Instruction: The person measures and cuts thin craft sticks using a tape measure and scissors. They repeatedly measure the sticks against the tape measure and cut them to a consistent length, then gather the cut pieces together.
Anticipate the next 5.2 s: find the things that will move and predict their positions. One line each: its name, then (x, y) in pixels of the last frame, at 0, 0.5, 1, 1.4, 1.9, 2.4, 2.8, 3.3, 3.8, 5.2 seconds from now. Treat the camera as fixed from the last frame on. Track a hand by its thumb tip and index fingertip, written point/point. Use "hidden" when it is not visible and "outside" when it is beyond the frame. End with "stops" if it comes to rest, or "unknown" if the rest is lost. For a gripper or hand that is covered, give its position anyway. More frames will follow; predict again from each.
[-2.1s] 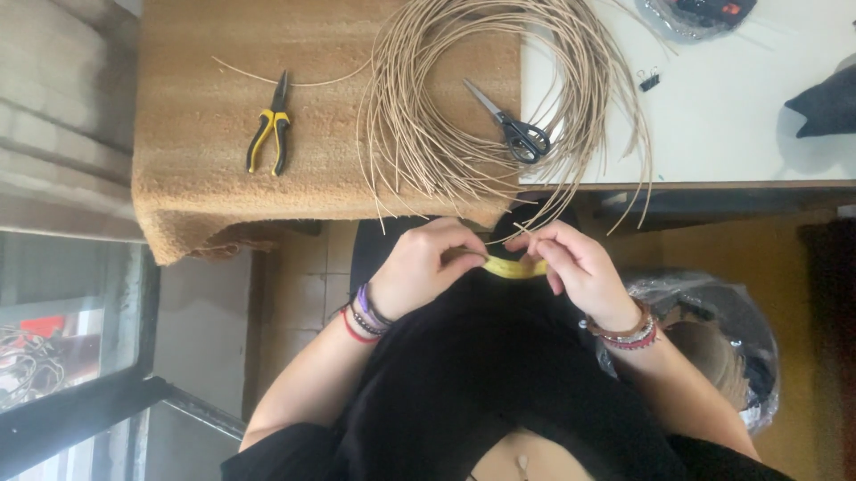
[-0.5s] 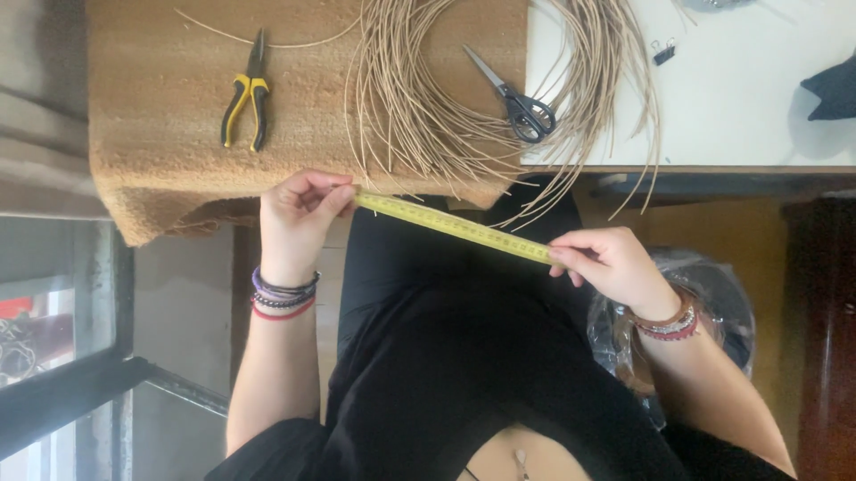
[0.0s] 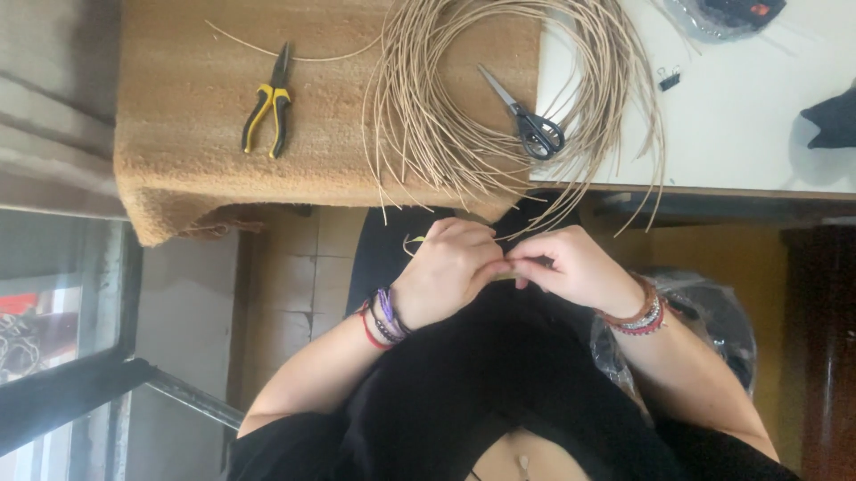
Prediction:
yellow tape measure: (504, 274) (477, 255) (518, 275) (511, 264) (582, 289) (607, 283) (627, 286) (623, 285) (616, 278) (492, 276)
bunch of thin tan craft strands: (506, 261) (473, 251) (512, 266) (503, 258) (566, 284) (584, 280) (595, 284) (591, 282) (587, 277) (524, 230)
left hand: (511, 267)/(499, 269) (368, 237)/(356, 249) (507, 268)/(499, 267) (419, 251)/(412, 256) (563, 290)/(554, 277) (543, 275)/(530, 283) (534, 270)/(523, 282) (534, 272)/(519, 285) (555, 279)/(563, 264) (522, 240)/(515, 250)
right hand: (512, 265)/(504, 273) (590, 270)/(575, 268) (533, 269)/(522, 262) (597, 274)/(591, 272) (575, 286)/(569, 281) (641, 292)/(633, 286) (657, 299)/(649, 294) (650, 297)/(648, 292) (646, 301)/(645, 298) (527, 236)/(533, 240)

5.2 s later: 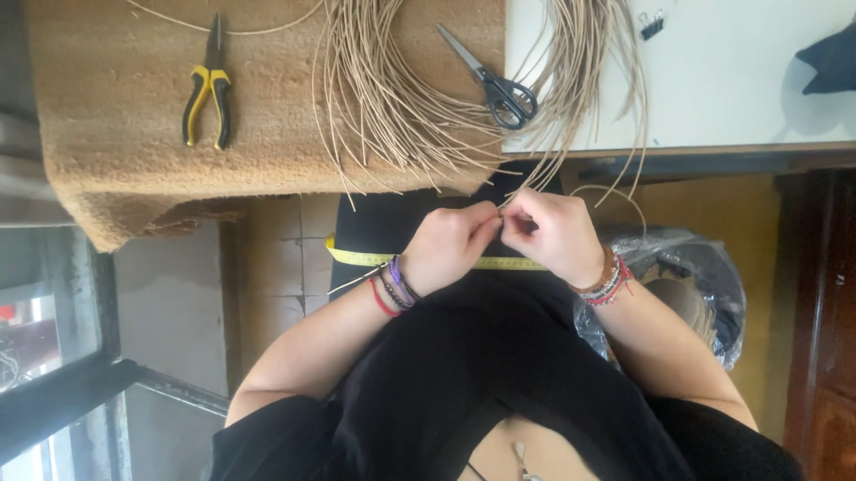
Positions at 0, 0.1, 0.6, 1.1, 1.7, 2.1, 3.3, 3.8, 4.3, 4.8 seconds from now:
black-handled scissors: (491, 84) (491, 84) (492, 90) (539, 261) (499, 246) (491, 247) (479, 100) stops
bunch of thin tan craft strands: (500, 211) (494, 212) (461, 202) (459, 225) (474, 233) (472, 233) (472, 205) (487, 233) (448, 204) (511, 273)
left hand: (498, 222)/(492, 232) (487, 215)/(488, 231) (454, 207)/(463, 231) (444, 203)/(456, 229) (482, 229)/(480, 254) (474, 241)/(470, 270) (478, 208)/(485, 199) (494, 220)/(497, 206) (326, 149)/(342, 161) (515, 283)/(494, 283)
right hand: (504, 217)/(510, 221) (502, 206)/(500, 204) (506, 119)/(509, 90) (540, 314)/(529, 280) (479, 290)/(493, 264) (478, 295)/(488, 270) (520, 222)/(496, 225) (489, 246)/(465, 258) (573, 242)/(562, 253) (514, 276)/(511, 282)

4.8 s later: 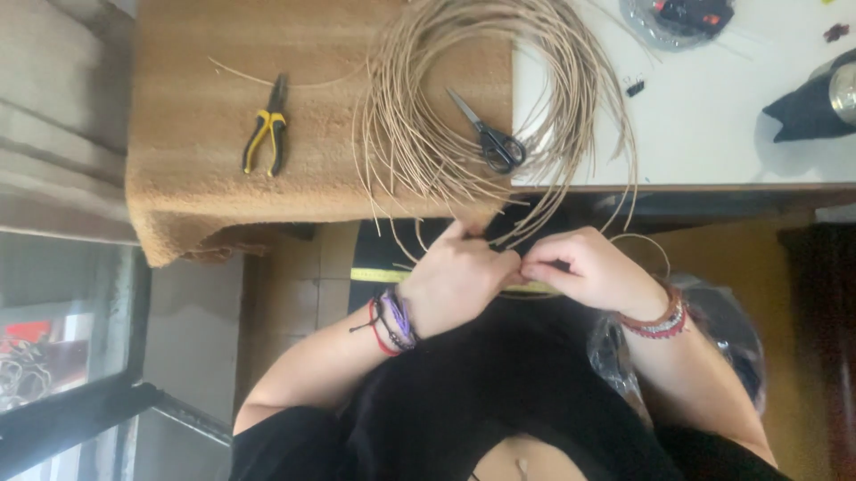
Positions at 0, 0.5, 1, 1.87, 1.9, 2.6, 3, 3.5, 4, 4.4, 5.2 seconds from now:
black-handled scissors: (488, 135) (488, 135) (488, 135) (488, 135) (488, 135) (484, 130) (542, 170) (539, 242) (525, 246) (526, 174) (492, 134)
bunch of thin tan craft strands: (519, 269) (475, 257) (504, 243) (500, 232) (498, 231) (441, 199) (447, 205) (498, 220) (500, 231) (470, 226) (464, 172)
left hand: (522, 273)/(504, 276) (386, 259)/(380, 250) (469, 245)/(452, 249) (461, 239)/(455, 249) (458, 239)/(450, 249) (437, 196)/(441, 216) (442, 202)/(445, 219) (496, 222)/(491, 232) (503, 240)/(497, 262) (467, 231)/(468, 250) (461, 176)/(483, 181)
right hand: (522, 273)/(519, 280) (570, 257)/(564, 264) (552, 253)/(544, 256) (545, 232)/(535, 241) (544, 232)/(533, 240) (496, 151)/(499, 132) (535, 200)/(532, 165) (533, 292)/(511, 257) (517, 283)/(516, 282) (512, 221)/(517, 189) (525, 214)/(507, 208)

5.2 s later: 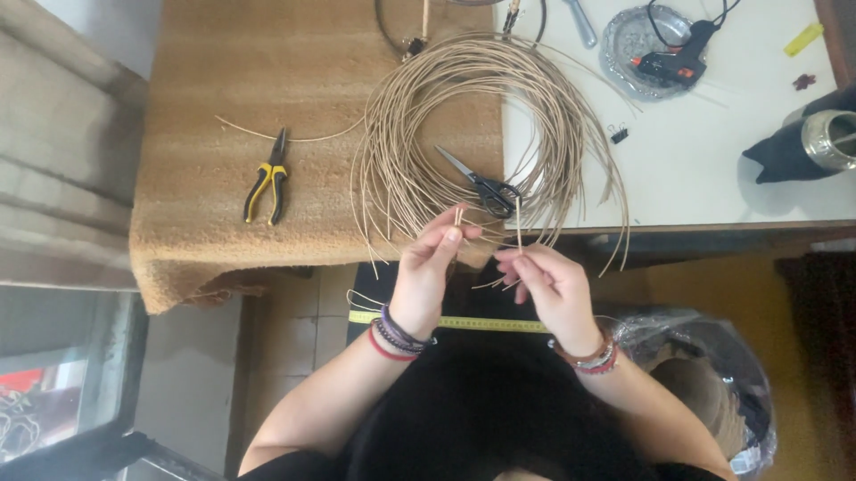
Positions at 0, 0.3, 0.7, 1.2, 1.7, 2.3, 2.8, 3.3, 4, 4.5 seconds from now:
black-handled scissors: (483, 184) (483, 184) (483, 184) (483, 184) (483, 184) (483, 184) (483, 184) (483, 184) (545, 266) (513, 290)
bunch of thin tan craft strands: (457, 224) (481, 233) (478, 233) (429, 265) (502, 287) (487, 288) (490, 275) (476, 255) (444, 248) (484, 276)
left hand: (455, 228)/(477, 232) (476, 234)/(502, 233) (463, 224)/(484, 231) (273, 206)/(292, 204) (499, 303)/(482, 305) (476, 323)/(465, 257) (435, 279)/(426, 286) (476, 268)/(471, 274) (440, 255)/(443, 277) (485, 276)/(479, 302)
right hand: (518, 262)/(501, 256) (487, 268)/(470, 268) (487, 270)/(470, 277) (563, 286)/(551, 288) (507, 295)/(501, 301) (521, 287)/(515, 287) (566, 274)/(552, 271) (490, 247)/(487, 247) (549, 299)/(536, 262) (505, 340)/(500, 305)

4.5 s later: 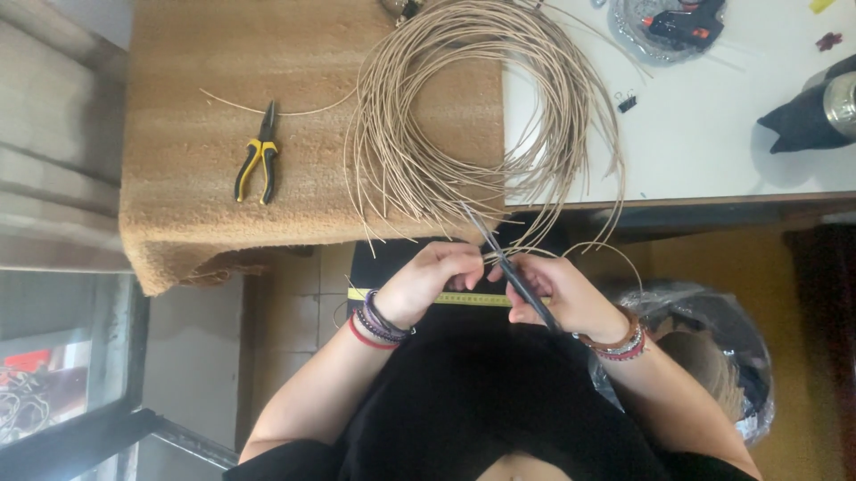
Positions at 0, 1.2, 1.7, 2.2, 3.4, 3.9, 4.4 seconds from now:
black-handled scissors: (511, 271) (483, 158) stops
bunch of thin tan craft strands: (481, 257) (440, 211) (479, 217) (493, 222) (489, 268) (478, 278) (485, 248)
left hand: (483, 256)/(476, 283) (437, 213)/(453, 239) (481, 223)/(506, 223) (490, 227)/(510, 233) (432, 277)/(432, 275) (496, 303)/(482, 231) (392, 259)/(389, 261)
right hand: (503, 321)/(499, 285) (534, 214)/(520, 233) (495, 251)/(485, 254) (492, 253)/(481, 234) (564, 270)/(543, 270) (511, 283)/(489, 262) (585, 246)/(592, 264)

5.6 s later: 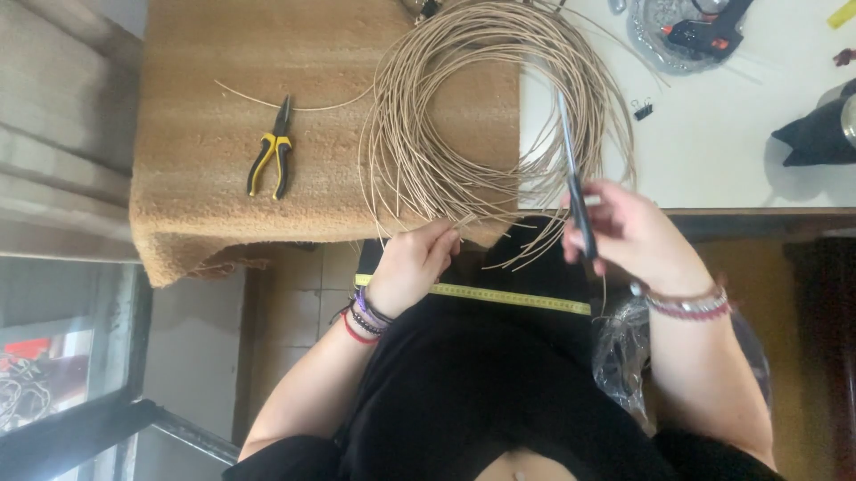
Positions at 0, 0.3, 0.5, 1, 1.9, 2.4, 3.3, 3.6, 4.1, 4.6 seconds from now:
black-handled scissors: (576, 194) (547, 283) (532, 270) (532, 263) (504, 157) stops
bunch of thin tan craft strands: (459, 227) (482, 234) (495, 248) (502, 256) (446, 212) (484, 221) (432, 228) (511, 277) (488, 260) (513, 273)
left hand: (455, 234)/(454, 256) (482, 242)/(475, 264) (489, 256)/(483, 275) (498, 271)/(500, 295) (448, 217)/(469, 233) (483, 223)/(506, 226) (302, 164)/(327, 158) (528, 310)/(532, 218) (381, 264)/(401, 262) (506, 287)/(496, 285)
right hand: (569, 235)/(563, 199) (552, 311)/(528, 300) (528, 304)/(510, 284) (531, 304)/(533, 306) (541, 236)/(525, 251) (492, 265)/(484, 269) (567, 268)/(560, 298) (523, 282)/(524, 293) (603, 265)/(581, 258) (533, 276)/(523, 281)

